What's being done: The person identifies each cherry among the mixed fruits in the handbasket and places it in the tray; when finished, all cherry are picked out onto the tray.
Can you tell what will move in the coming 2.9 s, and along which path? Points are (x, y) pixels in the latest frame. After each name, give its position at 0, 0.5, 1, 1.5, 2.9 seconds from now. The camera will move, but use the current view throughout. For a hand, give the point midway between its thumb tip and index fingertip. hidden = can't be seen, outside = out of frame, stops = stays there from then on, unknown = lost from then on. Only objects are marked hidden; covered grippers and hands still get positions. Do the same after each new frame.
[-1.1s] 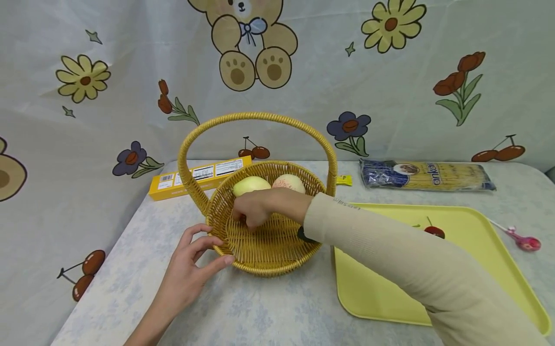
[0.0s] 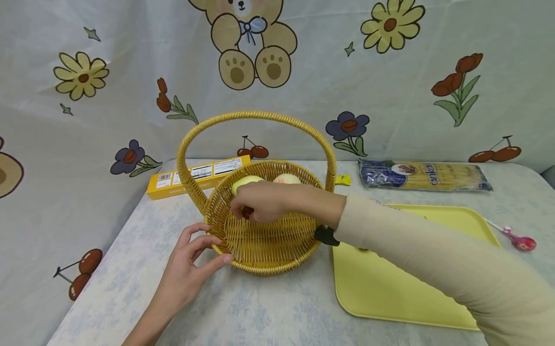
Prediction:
dark red cherry: (247, 211) (278, 224) (319, 227) (364, 232) (384, 251)
right hand: (249, 220) (280, 231) (312, 234) (360, 242) (380, 254)

